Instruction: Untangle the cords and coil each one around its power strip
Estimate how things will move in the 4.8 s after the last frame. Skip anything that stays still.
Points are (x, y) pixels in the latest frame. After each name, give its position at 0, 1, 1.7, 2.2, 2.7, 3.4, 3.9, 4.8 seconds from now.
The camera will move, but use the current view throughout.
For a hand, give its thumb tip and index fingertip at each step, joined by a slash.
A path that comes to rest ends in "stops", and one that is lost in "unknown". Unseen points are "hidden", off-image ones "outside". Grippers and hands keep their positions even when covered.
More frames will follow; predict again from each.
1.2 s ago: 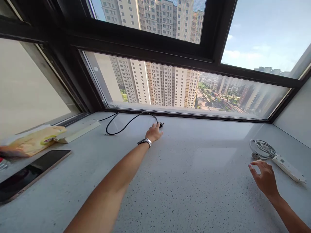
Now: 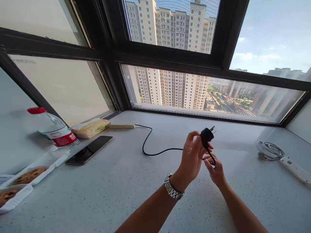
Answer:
white power strip with black cord: (121, 126) (135, 128) (183, 144) (184, 145) (184, 145) (185, 145) (193, 147) (216, 155)
left hand: (200, 140)/(202, 139) (168, 129)/(167, 136) (156, 140)/(154, 137) (168, 152)/(167, 151) (173, 133)/(174, 133) (203, 159)/(198, 167) (154, 127)/(159, 134) (201, 156)/(200, 163)
right hand: (207, 161)/(206, 164) (194, 167)/(199, 173) (216, 157)/(220, 164) (212, 191)/(214, 193) (206, 173)/(209, 178) (197, 173)/(194, 167) (196, 172)/(205, 180) (204, 164)/(201, 161)

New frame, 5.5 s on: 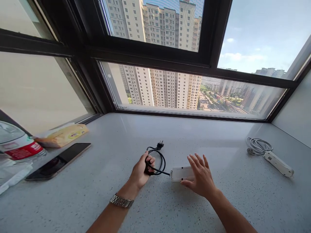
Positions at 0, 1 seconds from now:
white power strip with black cord: (184, 173) (178, 172)
left hand: (152, 151)/(148, 160) (168, 164)/(174, 157)
right hand: (181, 183)/(186, 159) (187, 170)/(176, 162)

